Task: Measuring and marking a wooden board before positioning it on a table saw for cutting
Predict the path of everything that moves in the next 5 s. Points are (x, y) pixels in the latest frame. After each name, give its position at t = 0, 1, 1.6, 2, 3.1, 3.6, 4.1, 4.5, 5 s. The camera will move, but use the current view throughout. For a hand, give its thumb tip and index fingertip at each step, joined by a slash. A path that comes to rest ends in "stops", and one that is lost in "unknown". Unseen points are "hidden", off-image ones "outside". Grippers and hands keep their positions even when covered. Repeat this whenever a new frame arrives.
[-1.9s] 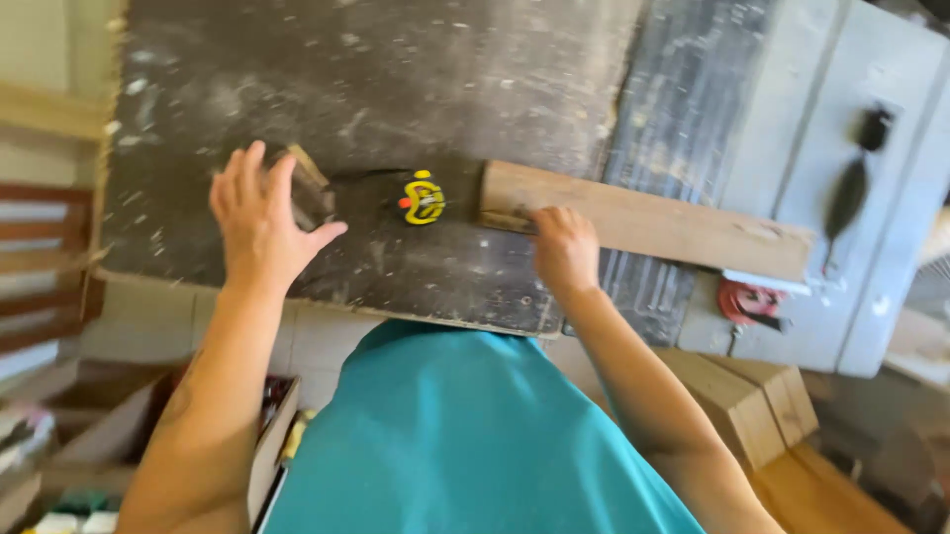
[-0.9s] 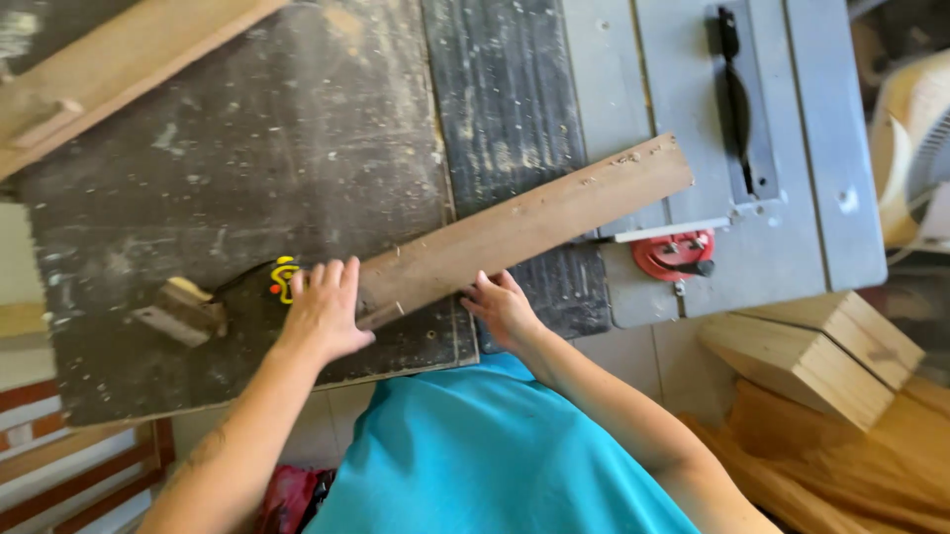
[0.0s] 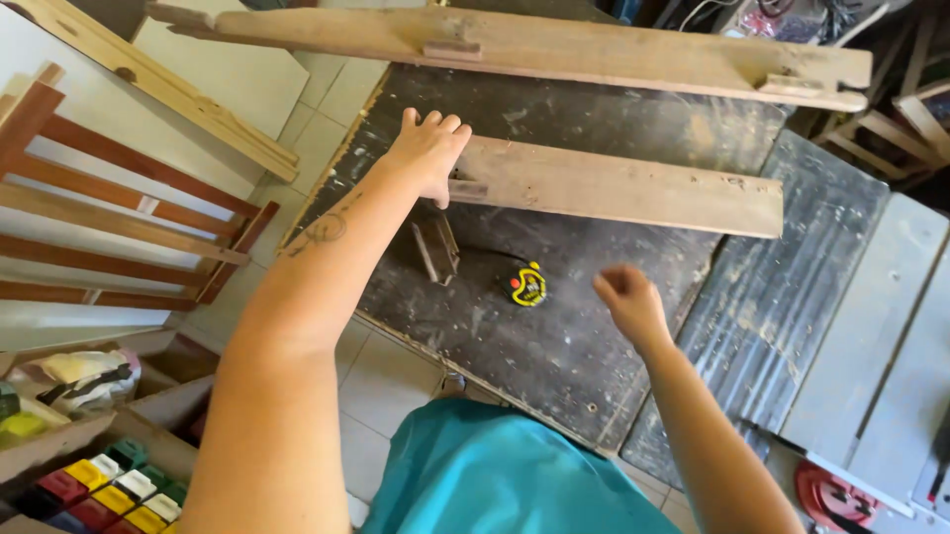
short wooden board: (601, 187) (580, 179) stops
long wooden board: (497, 44) (477, 36) (478, 26) (414, 23) (355, 484) (388, 336) (446, 342) (366, 415) (379, 357)
left hand: (434, 204)/(462, 140) (505, 81)/outside (491, 61)/outside (444, 39)/outside (262, 392)/(197, 378) (250, 402)/(200, 364) (408, 449)/(354, 373) outside/(333, 421) (311, 508)/(283, 367)
right hand: (591, 282)/(602, 272) (575, 349)/(598, 339) (574, 349)/(598, 341) (574, 343)/(596, 337) (752, 441)/(780, 373) (703, 399)/(692, 387) (889, 492)/(899, 421) outside/(487, 491) (515, 486)/(529, 459)

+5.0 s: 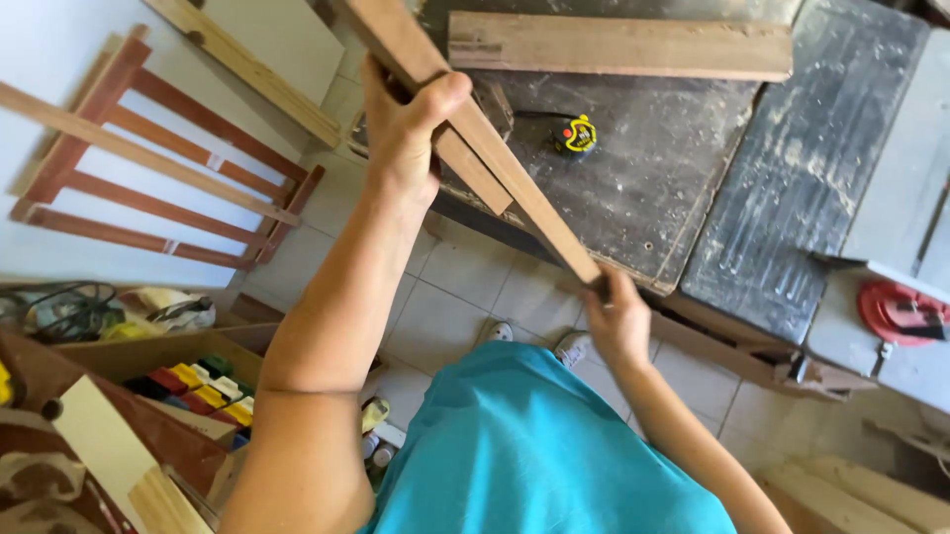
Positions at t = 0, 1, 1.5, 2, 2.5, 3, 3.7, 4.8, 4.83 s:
long wooden board: (468, 126) (558, 257) (644, 283) (673, 276) (686, 281) (628, 239) stops
left hand: (461, 88)/(414, 43) (525, 247)/(509, 253) (607, 272)/(593, 275) (654, 283)/(645, 294) (534, 234)/(529, 229) (411, 111)/(399, 104) (389, 67)/(387, 62) (374, 61)/(382, 47) (374, 55)/(378, 33)
right hand: (588, 292)/(599, 267) (714, 395)/(744, 354) (795, 385)/(816, 349) (837, 381)/(859, 337) (715, 323)/(729, 304) (574, 267)/(580, 248) (546, 247)/(555, 232) stops

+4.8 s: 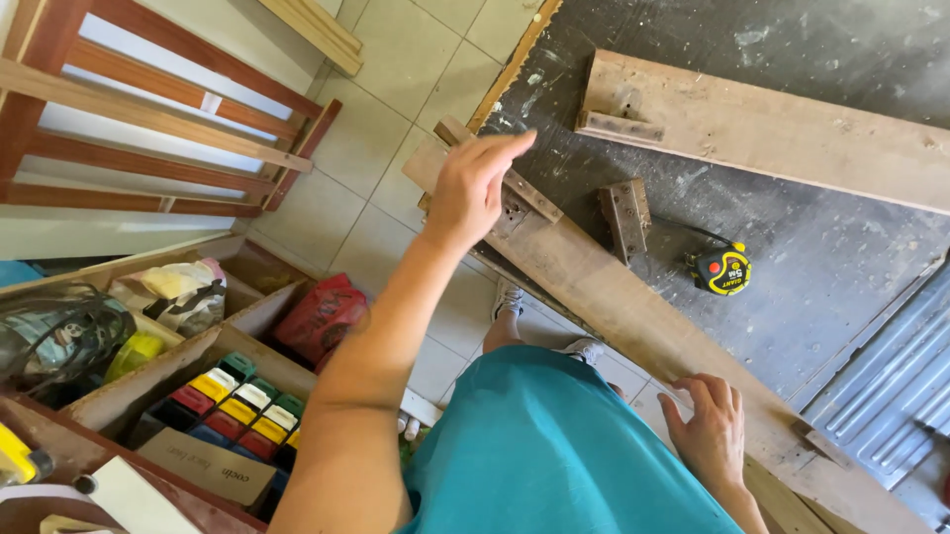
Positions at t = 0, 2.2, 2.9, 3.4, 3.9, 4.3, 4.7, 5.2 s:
long wooden board: (764, 430) outside outside outside outside outside outside outside
left hand: (504, 157)/(524, 143) (551, 243)/(519, 227) outside outside outside outside outside outside
right hand: (665, 401)/(676, 386) outside outside outside outside outside outside outside

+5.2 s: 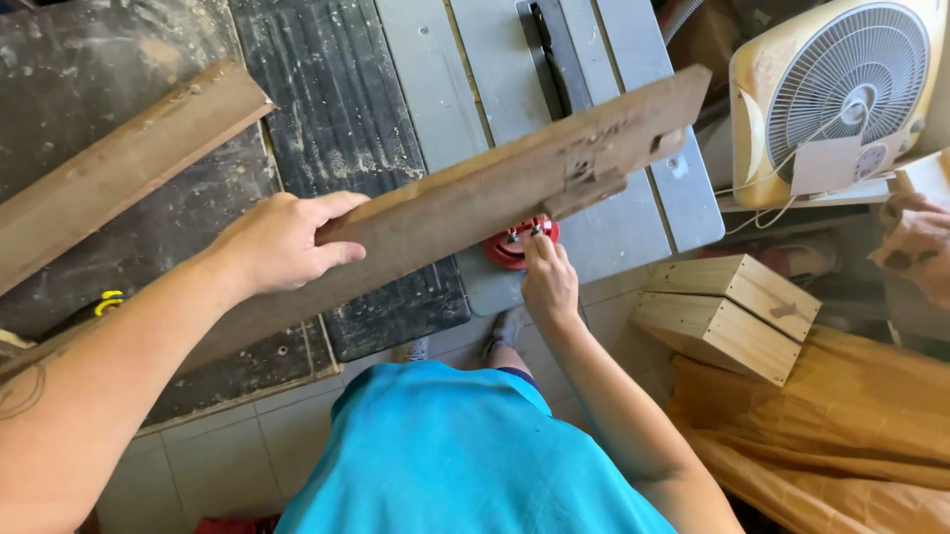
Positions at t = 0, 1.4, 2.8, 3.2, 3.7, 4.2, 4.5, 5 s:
long wooden board: (319, 260) (313, 281) (290, 299) (284, 303) (281, 293) (278, 277) (316, 255) (328, 258)
red miter gauge: (520, 242) (529, 266) stops
left hand: (365, 250)/(369, 206) (448, 236)/(430, 224) unknown
right hand: (533, 268)/(525, 243) (662, 156)/(674, 125) (660, 166)/(666, 133) (654, 176)/(656, 150) (644, 190)/(653, 161) (640, 205)/(653, 179) (638, 212)/(653, 181) (625, 230)/(644, 185)

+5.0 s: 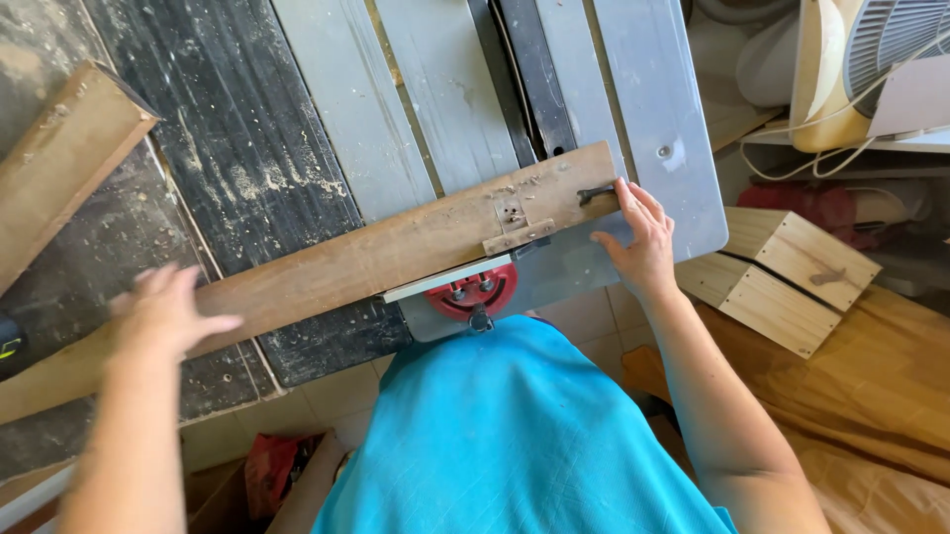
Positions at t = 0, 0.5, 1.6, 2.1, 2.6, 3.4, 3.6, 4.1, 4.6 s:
long wooden board: (223, 311) (209, 322) (172, 335) (171, 337) (207, 306) (182, 305) (173, 300) (157, 284) (146, 271)
red miter gauge: (472, 289) (472, 289) (468, 295) (474, 295) (465, 278) (458, 260) (455, 256) (453, 241) (449, 231)
left hand: (241, 325)/(197, 268) (420, 313)/(386, 223) (408, 287)/(442, 222) (433, 313)/(440, 233) (403, 279)/(440, 205) (402, 263)/(434, 190) (401, 258)/(432, 185) (392, 249)/(423, 174) (387, 237)/(418, 161)
right hand: (594, 235)/(619, 181) (586, 244)/(622, 182) (473, 329)/(486, 285) (488, 318)/(489, 285) (485, 306)/(489, 262) (464, 297)/(484, 246) (462, 291)/(483, 240) (460, 281)/(480, 228) (459, 272)/(476, 217)

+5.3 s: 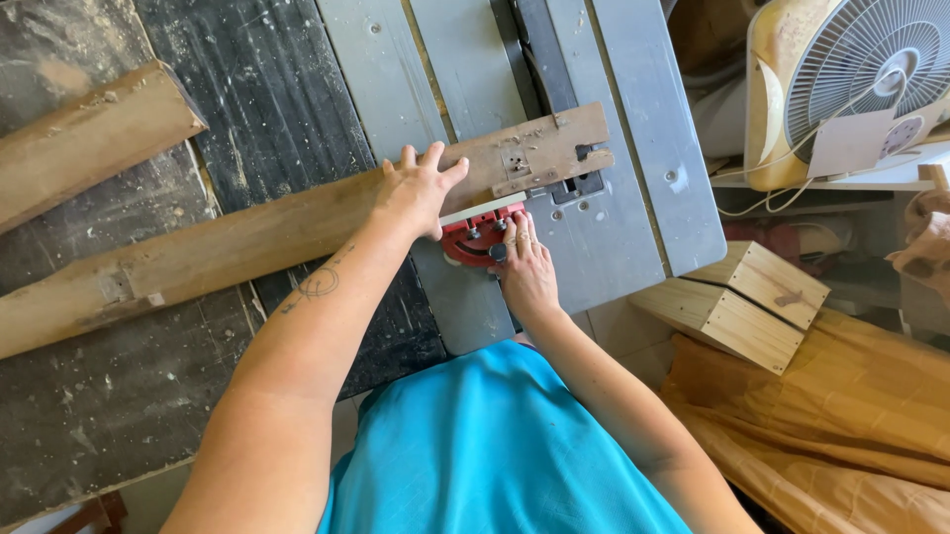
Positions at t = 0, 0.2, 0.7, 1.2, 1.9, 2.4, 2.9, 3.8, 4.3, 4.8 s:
long wooden board: (193, 260) (194, 254) (184, 256) (181, 245) (167, 231) (164, 223) (182, 216) (178, 221) (165, 214) (165, 214)
red miter gauge: (482, 237) (480, 235) (481, 232) (478, 225) (474, 207) (471, 193) stops
notched wooden offcut: hidden hidden hidden hidden hidden (576, 102) (576, 102) (619, 52) outside hidden
left hand: (428, 235)/(461, 167) (427, 231)/(461, 165) (427, 228)/(461, 164) (422, 222)/(457, 155) (429, 212)/(454, 133) (426, 198)/(449, 121) (421, 196)/(441, 124) (403, 214)/(426, 132) (416, 288)/(388, 222) (376, 309)/(346, 273)
right hand: (487, 274)/(509, 220) (487, 273)/(508, 217) (481, 268)/(503, 230) (483, 256)/(502, 227) (485, 242)/(492, 236) (482, 237)/(489, 222) (613, 154)/(599, 105) (623, 96)/(623, 20) outside unknown

